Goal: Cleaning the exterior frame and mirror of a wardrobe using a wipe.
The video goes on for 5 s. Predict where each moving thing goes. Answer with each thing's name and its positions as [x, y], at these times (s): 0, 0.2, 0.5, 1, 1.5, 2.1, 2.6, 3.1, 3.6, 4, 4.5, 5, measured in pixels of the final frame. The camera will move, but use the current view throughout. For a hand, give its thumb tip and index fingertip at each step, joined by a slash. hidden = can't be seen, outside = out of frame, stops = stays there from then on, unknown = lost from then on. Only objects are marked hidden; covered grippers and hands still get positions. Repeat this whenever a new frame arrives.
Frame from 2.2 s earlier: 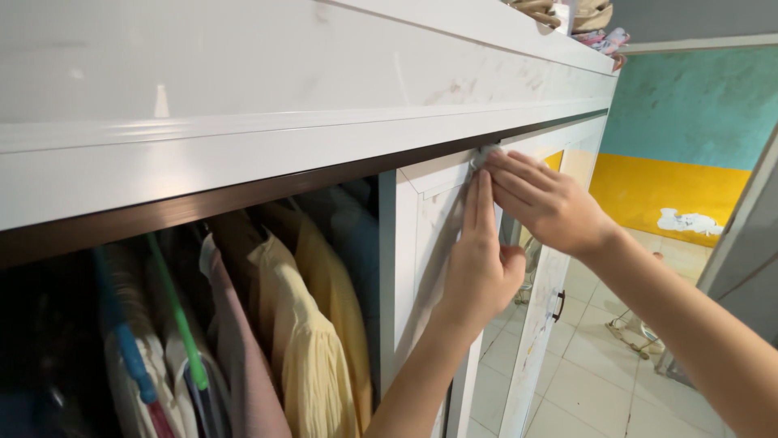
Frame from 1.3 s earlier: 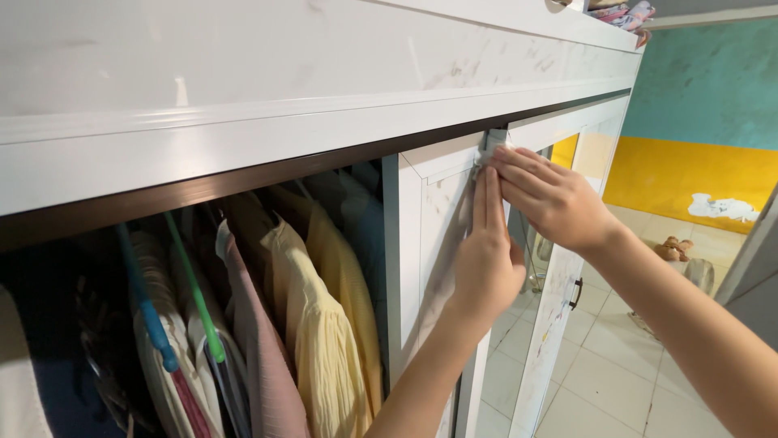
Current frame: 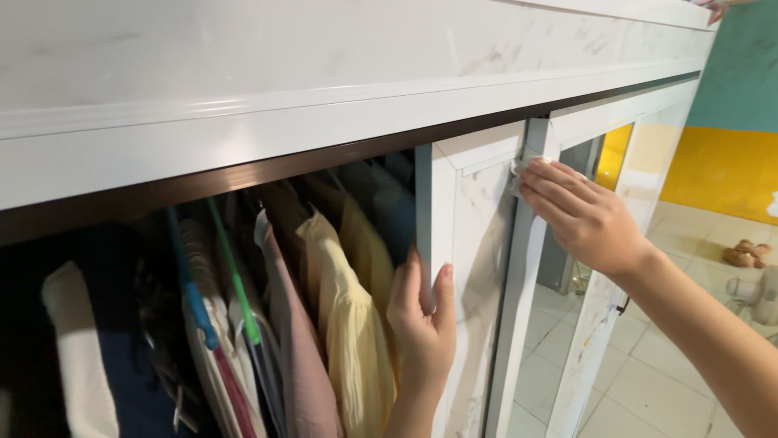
white wipe: [524, 173] [524, 171] [521, 174] [521, 176] [520, 176] [508, 207] [508, 212] [500, 180] [509, 153] [506, 159] [504, 275] [516, 188]
left hand: [446, 269]/[426, 238] [447, 266]/[426, 238] [453, 264]/[434, 236] [458, 265]/[442, 241] [417, 302]/[381, 269] [410, 318]/[387, 289] [413, 317]/[389, 287] [407, 326]/[385, 301] [408, 327]/[385, 301] [410, 327]/[386, 303] [419, 328]/[393, 300] [427, 355]/[402, 322]
right hand: [546, 199]/[523, 184] [544, 198]/[523, 185] [541, 203]/[520, 188] [542, 205]/[520, 189] [541, 201]/[520, 189] [535, 232]/[511, 222] [530, 237]/[511, 226] [520, 202]/[500, 192] [533, 171]/[506, 162] [533, 177]/[502, 170] [520, 298]/[506, 283] [542, 199]/[518, 195]

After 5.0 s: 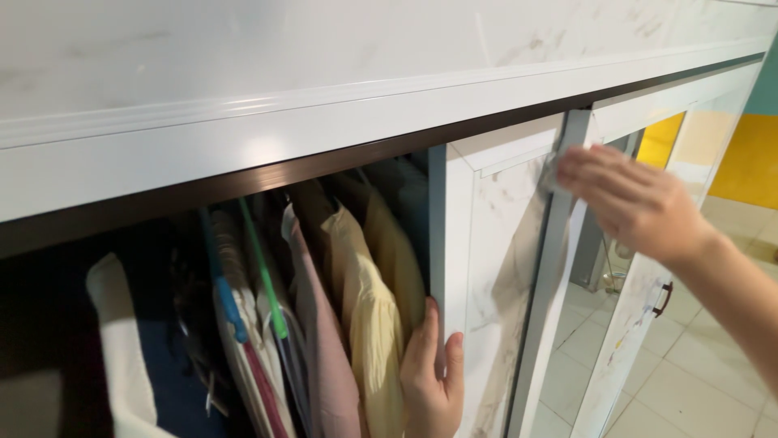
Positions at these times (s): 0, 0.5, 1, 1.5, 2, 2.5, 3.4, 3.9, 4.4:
white wipe: [554, 172] [572, 235] [505, 261] [489, 396] outside outside [537, 437] outside [573, 425]
left hand: [456, 338]/[432, 305] [476, 359]/[456, 323] [483, 365]/[465, 328] [461, 420]/[456, 370] outside outside outside outside [540, 425]/[528, 402]
right hand: [582, 182]/[556, 178] [593, 250]/[570, 243] [530, 292]/[507, 278] [500, 424]/[484, 410] outside outside outside outside [585, 433]/[583, 420]

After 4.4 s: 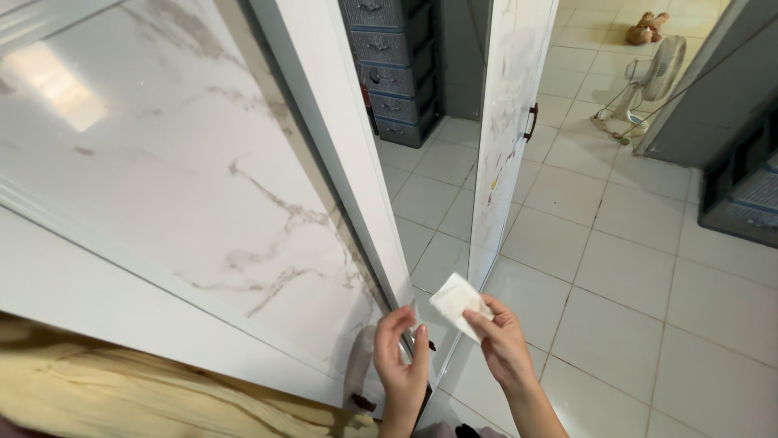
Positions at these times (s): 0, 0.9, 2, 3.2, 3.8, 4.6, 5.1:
white wipe: [459, 305] [405, 223] [459, 186] [470, 82] [389, 135] [390, 114] [414, 274]
left hand: [426, 328]/[411, 307] [410, 304]/[368, 278] [421, 316]/[376, 277] [418, 319]/[372, 284] [418, 314]/[373, 277] [411, 277]/[354, 230] [386, 306]/[338, 262]
right hand: [470, 311]/[467, 296] [416, 254]/[404, 247] [467, 214]/[458, 193] [471, 124]/[463, 101] [417, 193]/[402, 165] [411, 178]/[393, 142] [446, 272]/[426, 244]

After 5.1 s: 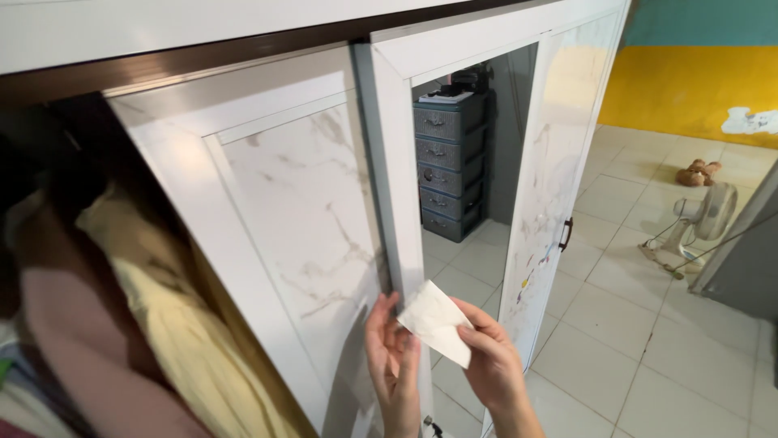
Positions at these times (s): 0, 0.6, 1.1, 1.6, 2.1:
white wipe: [436, 321] [409, 401] [302, 293] [329, 396] [276, 181]
left hand: [409, 339]/[376, 298] [390, 422]/[361, 394] outside/[286, 392] outside/[304, 385] [275, 333]/[274, 309]
right hand: [466, 328]/[451, 301] [433, 393]/[430, 376] [335, 300]/[316, 290] [349, 390]/[327, 385] [307, 194]/[278, 175]

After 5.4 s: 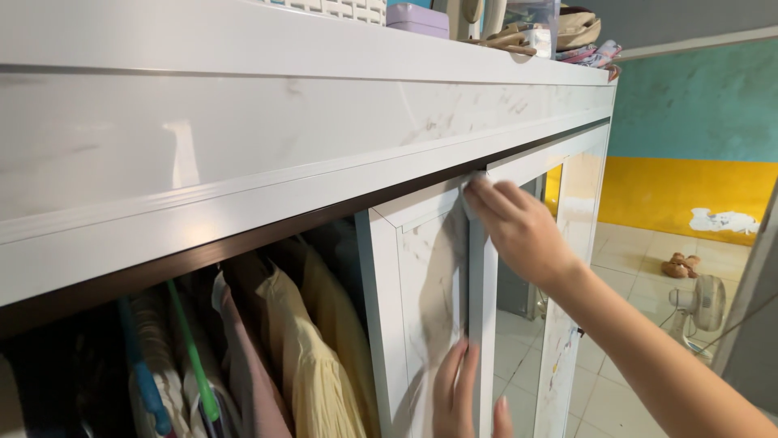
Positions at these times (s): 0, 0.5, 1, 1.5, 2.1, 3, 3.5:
white wipe: [472, 195] [469, 237] [492, 339] outside outside outside outside
right hand: [491, 215]/[468, 187] [493, 259]/[468, 228] [516, 354]/[494, 336] outside outside outside outside

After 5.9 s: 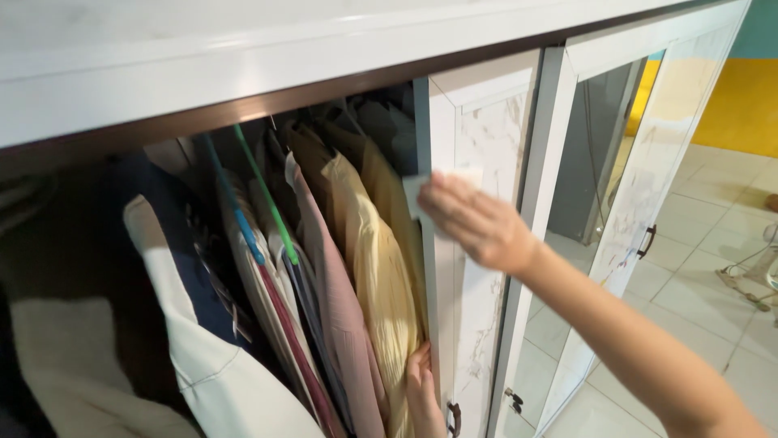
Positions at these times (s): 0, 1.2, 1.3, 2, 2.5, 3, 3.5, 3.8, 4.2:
white wipe: [432, 191] [466, 255] [468, 232] [459, 390] outside outside outside outside outside
left hand: [425, 433]/[429, 402] [423, 349]/[401, 313] [423, 351]/[400, 316] [415, 380]/[405, 347] outside outside outside outside outside
right hand: [432, 199]/[414, 189] [479, 268]/[465, 251] [487, 247]/[472, 228] [480, 413]/[465, 387] outside outside outside outside outside

